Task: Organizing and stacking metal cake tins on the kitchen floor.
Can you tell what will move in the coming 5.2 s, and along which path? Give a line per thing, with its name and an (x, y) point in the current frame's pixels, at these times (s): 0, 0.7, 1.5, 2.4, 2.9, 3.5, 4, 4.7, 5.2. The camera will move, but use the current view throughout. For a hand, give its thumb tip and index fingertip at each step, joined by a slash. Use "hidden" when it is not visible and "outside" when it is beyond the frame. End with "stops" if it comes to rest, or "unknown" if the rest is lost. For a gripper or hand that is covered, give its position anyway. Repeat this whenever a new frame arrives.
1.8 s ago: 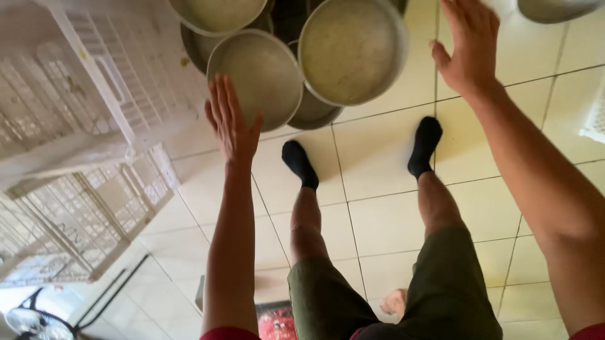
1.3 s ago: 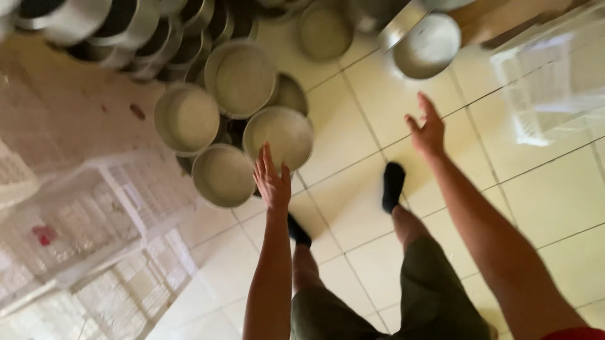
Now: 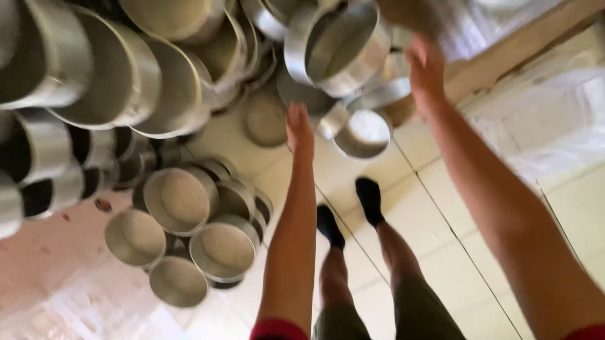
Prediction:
large round metal tin with yellowish base: (345, 47) (330, 52) (341, 55) (280, 108) (204, 180) (141, 241) (141, 238) (139, 239) (133, 239)
left hand: (301, 111)/(292, 106) (293, 70)/(294, 82) (300, 74)/(304, 77) (248, 142)/(256, 137) (190, 214)/(187, 210) (140, 265)/(134, 266) (140, 260)/(130, 260) (133, 256)/(123, 261) (140, 261)/(116, 276)
right hand: (407, 50)/(413, 34) (362, 7)/(357, 16) (359, 24)/(353, 8) (301, 103)/(285, 76) (223, 176)/(204, 152) (151, 230)/(131, 214) (153, 227)/(131, 212) (156, 223)/(133, 207) (179, 205)/(164, 185)

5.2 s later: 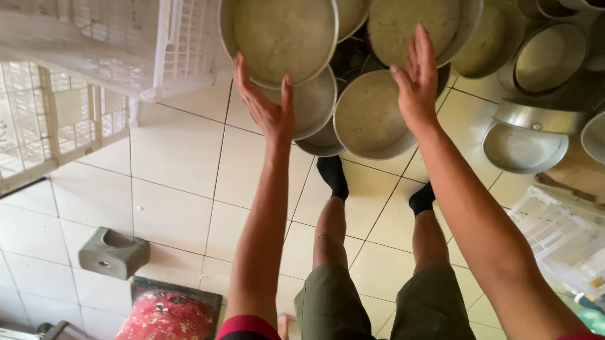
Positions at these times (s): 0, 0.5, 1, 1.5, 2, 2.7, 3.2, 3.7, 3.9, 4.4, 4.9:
large round silver cake tin: (596, 137) (596, 137) (596, 137) (596, 137) outside outside (586, 131) (544, 85) (509, 64) (436, 25) (409, 17)
left hand: (289, 77)/(242, 59) (401, 136)/(377, 110) (517, 152)/(514, 123) (568, 124)/(577, 96) outside (602, 122)/outside (577, 109)/(583, 76) (515, 79)/(506, 47) (473, 65)/(453, 35) (399, 35)/(379, 10) (390, 35)/(359, 15)
right hand: (395, 70)/(422, 29) (502, 141)/(531, 119) (564, 188)/(592, 178) (595, 183)/outside outside outside outside (591, 109)/(595, 89) (569, 75)/(570, 58) (515, 4)/(505, 13) outside

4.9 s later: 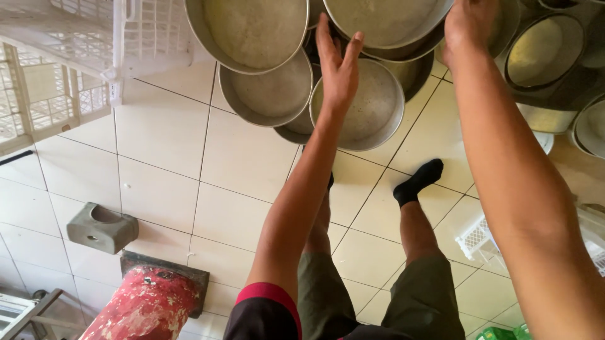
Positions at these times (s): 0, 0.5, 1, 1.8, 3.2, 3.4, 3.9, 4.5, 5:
large round silver cake tin: (386, 14) (369, 3) outside outside outside stops
round metal tin with dark specks: (543, 143) (543, 143) (543, 143) (543, 143) (543, 143) (543, 143) (543, 143) (543, 145) (520, 154)
round metal tin with riveted side: (546, 116) (546, 116) (546, 116) (546, 116) (546, 116) (546, 116) (546, 116) (542, 114) (510, 109)
left hand: (358, 37)/(327, 13) (366, 48)/(337, 15) (364, 49)/(333, 19) (365, 49)/(331, 21) (462, 100)/(450, 71) (519, 121)/(508, 92) (550, 143)/(566, 112) (521, 125)/(559, 94) (493, 116)/(510, 85)
right hand: outside outside outside outside (535, 86)/(555, 76) (570, 130)/(592, 124) (574, 171)/(590, 168) (541, 157)/(564, 150) (526, 176)/(535, 162)

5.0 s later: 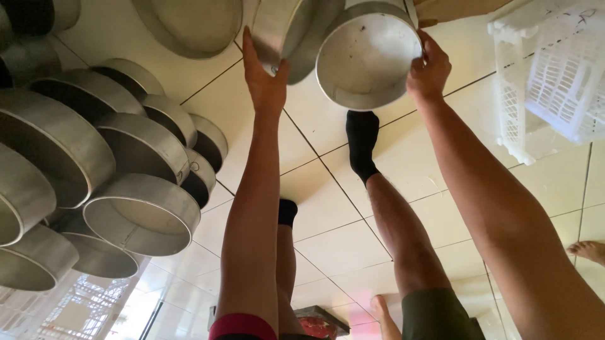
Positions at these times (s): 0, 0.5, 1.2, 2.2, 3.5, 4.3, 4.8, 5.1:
round metal tin with dark specks: (369, 57) (367, 70) (344, 74) (137, 264) (145, 264) (152, 265) stops
round metal tin with riveted side: (293, 33) (283, 71) (298, 97) stops
left hand: (286, 61)/(245, 28) (256, 96)/(240, 84) (279, 118)/(257, 95) (118, 329)/(89, 314) (133, 314)/(120, 306) (132, 331)/outside (270, 166)/(246, 158) (292, 125)/(271, 121)
right hand: (422, 57)/(417, 30) (412, 79)/(406, 62) (397, 85)/(389, 65) (172, 242)/(165, 217) (137, 273)/(130, 256) (239, 204)/(234, 184) (394, 103)/(395, 75) (398, 76)/(402, 55)

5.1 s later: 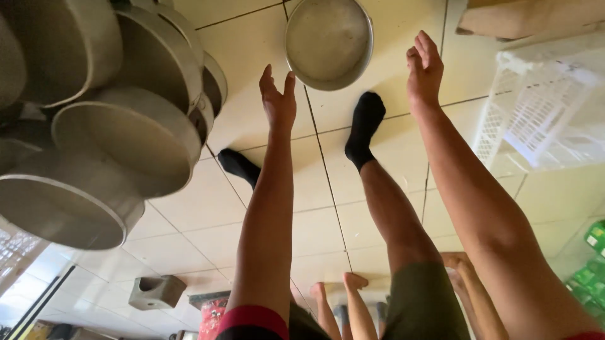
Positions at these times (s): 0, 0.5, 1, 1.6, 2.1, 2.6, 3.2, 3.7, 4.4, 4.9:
large round metal tin with yellowish base: (19, 151) (19, 151) (19, 151) (19, 151) (19, 151) (19, 151) (19, 151) (19, 151) outside outside
round metal tin with riveted side: (329, 42) (345, 70) (345, 62) (231, 78) (122, 103) (116, 102) (99, 103) (53, 140) (89, 120) (75, 124)
left hand: (292, 77)/(268, 68) (324, 63)/(306, 50) (319, 68)/(288, 57) (200, 125)/(159, 98) (96, 146)/(87, 126) (91, 124)/(83, 113) (85, 138)/(36, 139) (35, 219)/outside (13, 185)/(11, 183) (4, 187)/outside
right hand: (413, 53)/(422, 34) (381, 54)/(383, 60) (387, 60)/(396, 34) (317, 62)/(326, 10) (192, 77)/(187, 39) (167, 88)/(157, 62) (178, 95)/(170, 52) (115, 184)/(62, 148) (114, 171)/(54, 139) (99, 164)/(30, 136)

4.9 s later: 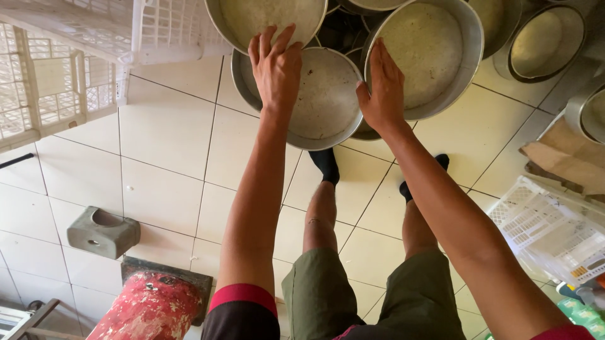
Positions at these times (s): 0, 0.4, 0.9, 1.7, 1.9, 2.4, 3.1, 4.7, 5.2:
large round metal tin with yellowish base: (266, 17) (268, 19) (270, 22) (262, 21) (264, 22) (261, 20) (329, 140) stops
round metal tin with riveted side: (423, 57) (428, 54) (427, 55) (427, 55) (428, 58) (424, 55) (381, 97) stops
shallow dull round metal tin: (497, 21) (497, 21) (497, 21) (497, 21) (497, 21) (497, 21) (497, 21) (404, 96) (404, 105)
left hand: (294, 51)/(297, 47) (299, 51)/(301, 47) (301, 53)/(301, 47) (315, 46)/(320, 19) (315, 47)/(321, 16) (318, 54)/(317, 10) (417, 130)/(414, 98) (414, 127)/(420, 108) (408, 100)/(396, 83)
right hand: (361, 83)/(377, 41) (365, 80)/(381, 36) (364, 81)/(380, 37) (349, 68)/outside (352, 67)/outside (353, 64)/outside (465, 115)/(501, 85) (442, 106)/(447, 100) (447, 112)/(444, 109)

